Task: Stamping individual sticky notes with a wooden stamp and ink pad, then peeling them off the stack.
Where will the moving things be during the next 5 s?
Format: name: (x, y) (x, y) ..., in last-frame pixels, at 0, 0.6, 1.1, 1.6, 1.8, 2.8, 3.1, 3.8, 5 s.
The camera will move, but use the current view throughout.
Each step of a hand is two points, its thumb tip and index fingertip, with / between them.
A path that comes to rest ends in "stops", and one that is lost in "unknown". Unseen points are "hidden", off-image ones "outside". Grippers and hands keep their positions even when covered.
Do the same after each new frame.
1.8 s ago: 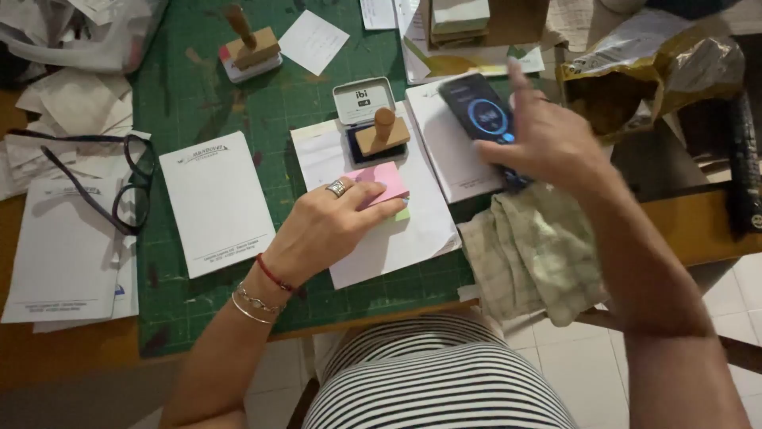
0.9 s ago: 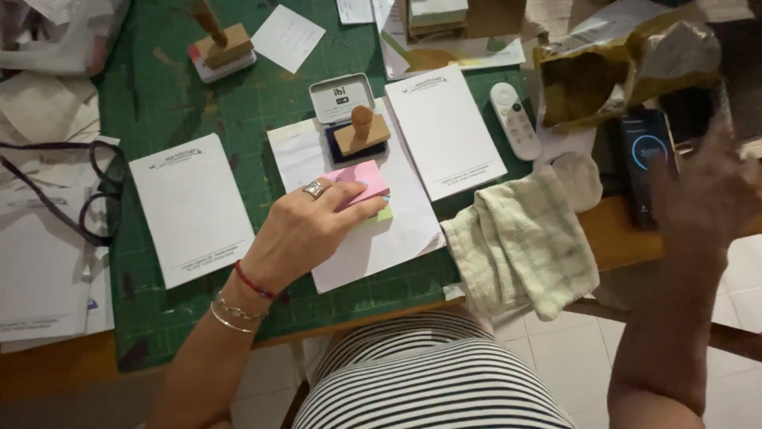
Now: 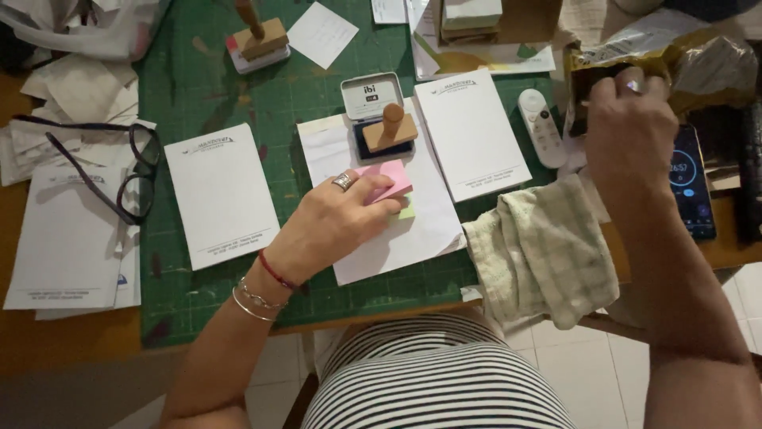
left hand: (381, 208)/(392, 204) (379, 215)/(399, 196) (382, 220)/(399, 191) (377, 210)/(397, 190) (381, 219)/(397, 190) (379, 206)/(389, 198) (382, 210)/(388, 198) (380, 209)/(389, 195) (371, 200)/(391, 187)
right hand: (597, 110)/(614, 97) (514, 388)/(526, 421) (490, 296)/(500, 258) (544, 234)/(536, 194) (484, 231)/(469, 198) (410, 220)/(427, 211) (409, 212)/(422, 206) (407, 207)/(418, 199) (405, 220)/(416, 199)

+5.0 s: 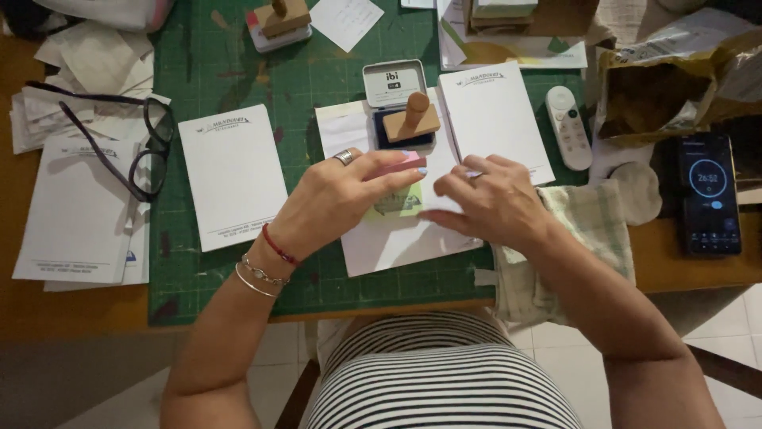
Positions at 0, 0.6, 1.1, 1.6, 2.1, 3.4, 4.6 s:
left hand: (392, 190)/(414, 178) (394, 203)/(412, 184) (396, 197)/(418, 177) (386, 187)/(415, 175) (389, 183)/(404, 183) (391, 207)/(397, 183) (396, 196)/(399, 181)
right hand: (424, 212)/(437, 191) (431, 188)/(431, 180) (429, 188)/(427, 180) (426, 198)/(429, 184) (430, 196)/(422, 188) (429, 203)/(415, 184) (434, 185)/(428, 172)

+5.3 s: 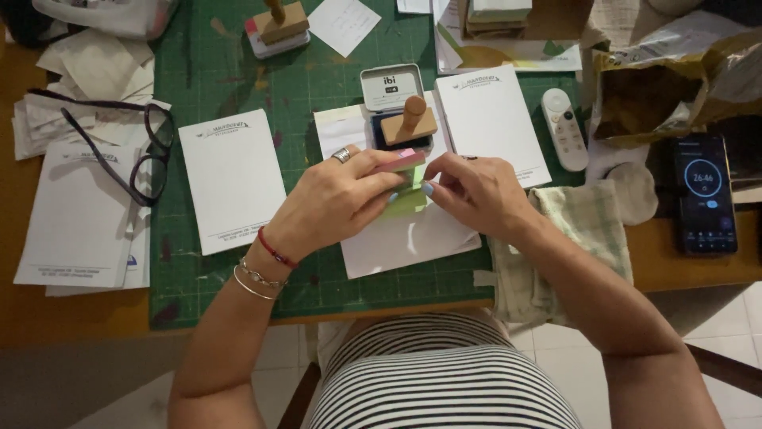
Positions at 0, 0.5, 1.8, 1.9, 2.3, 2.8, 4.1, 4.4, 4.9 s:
left hand: (390, 195)/(398, 186) (388, 191)/(396, 184) (386, 195)/(398, 185) (387, 196)/(398, 184) (389, 198)/(400, 182) (395, 200)/(400, 182) (389, 190)/(398, 183) (395, 200)/(400, 183) (373, 166)/(389, 152)
right hand: (428, 184)/(426, 176) (430, 185)/(427, 175) (435, 190)/(427, 172) (434, 190)/(426, 173) (431, 191)/(426, 174) (430, 188)/(425, 175) (422, 185)/(420, 179) (428, 177)/(423, 168) (416, 199)/(424, 174)

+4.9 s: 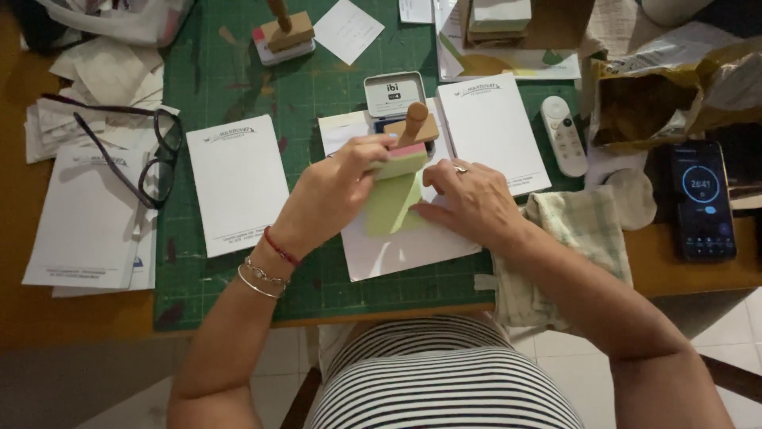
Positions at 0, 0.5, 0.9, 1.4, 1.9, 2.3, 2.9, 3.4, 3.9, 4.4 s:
wooden stamp: (412, 126) (412, 126) (402, 121) (428, 57) hidden hidden hidden (537, 72) (470, 136) (462, 141)
ink pad tin with hinged lid: (398, 116) (398, 116) (398, 116) (398, 116) (399, 113) (414, 109) (449, 52) (470, 124) stops
left hand: (376, 171)/(393, 157) (378, 207)/(381, 215) (389, 207)/(397, 207) (382, 197)/(379, 213) (386, 194)/(395, 199) (399, 196)/(397, 192) (390, 181)/(427, 163) (382, 173)/(405, 154) (381, 179)/(405, 152) (377, 178)/(377, 192)
right hand: (417, 203)/(426, 178) (448, 183)/(441, 162) (402, 121)/(415, 101) (412, 62)/(407, 66) (415, 81)/(413, 71) (447, 63)/(452, 69) (506, 32)/(506, 7) (517, 80)/(507, 65) (479, 115)/(483, 111) (467, 131)/(478, 126)

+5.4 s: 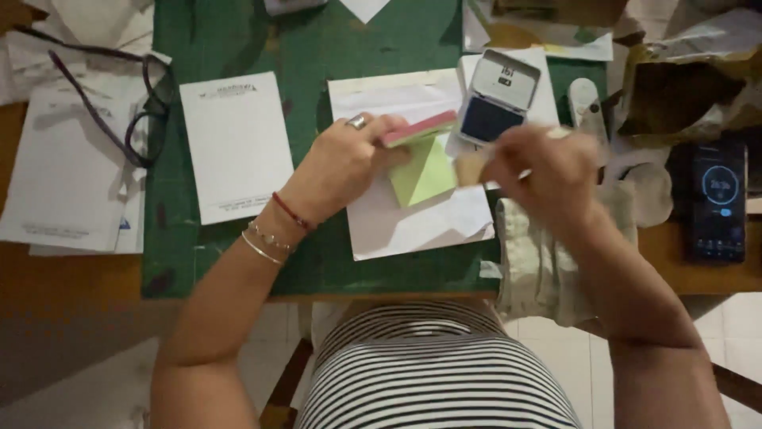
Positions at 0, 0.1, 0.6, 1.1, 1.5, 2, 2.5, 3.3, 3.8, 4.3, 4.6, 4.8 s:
pink and green sticky note stack: (419, 157) (418, 154) (417, 143) (418, 140) (414, 144) (426, 154) (430, 161) stops
wooden stamp: (474, 167) (442, 189) (411, 184) (408, 187) (421, 187) (514, 114) (496, 114) (513, 113) stops
left hand: (396, 144)/(391, 152) (397, 147)/(402, 156) (395, 155)/(403, 159) (395, 151)/(409, 154) (391, 145)/(417, 149) (422, 199)/(392, 168) (413, 188)/(403, 172) (403, 179)/(401, 170) (408, 154)/(411, 163) (412, 159)/(395, 176) (410, 159)/(394, 172) (411, 166)/(400, 169)
right hand: (498, 148)/(501, 147) (455, 166)/(460, 173) (413, 174)/(422, 167) (410, 170)/(418, 167) (426, 173)/(439, 173) (538, 80)/(547, 94) (507, 90)/(520, 98) (632, 141)/(654, 118) (641, 133)/(653, 123) (663, 96)/(665, 98) (654, 110)/(670, 101) (652, 107)/(669, 95)

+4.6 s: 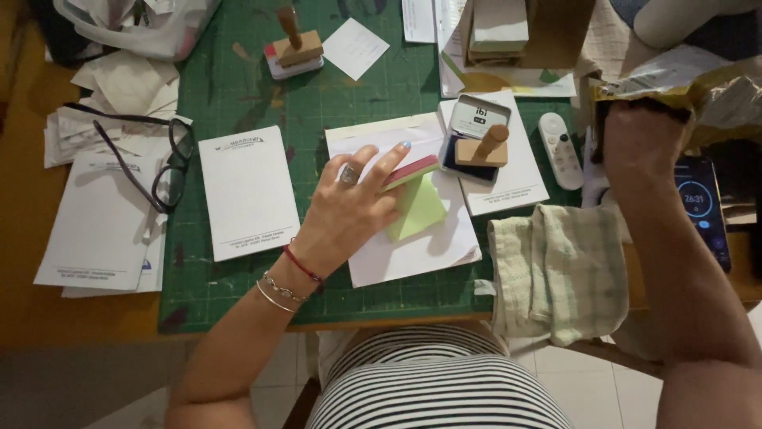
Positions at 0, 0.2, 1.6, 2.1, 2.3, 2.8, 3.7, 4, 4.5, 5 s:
pink and green sticky note stack: (413, 194) (413, 194) (415, 188) (412, 188) (413, 190) (411, 189) (411, 193) (413, 190) (405, 181) (406, 181)
wooden stamp: (482, 148) (482, 148) (482, 148) (482, 148) (482, 148) (465, 148) (480, 169) (438, 226) (401, 219) (403, 220)
left hand: (395, 192)/(381, 205) (396, 198)/(386, 201) (400, 199)/(402, 183) (393, 186)/(392, 195) (392, 191)/(384, 203) (395, 211)/(406, 186) (382, 197)/(411, 186) (393, 195)/(414, 176) (394, 194)/(402, 198) (396, 183)/(397, 187)
right hand: (618, 136)/(630, 127) (613, 134)/(627, 123) (555, 302)/(569, 296) (571, 269)/(562, 239) (535, 196)/(547, 146) (470, 144)/(483, 135) (509, 152)/(509, 156) (446, 213)/(459, 210) (411, 210)/(419, 206) (409, 214)/(414, 204)

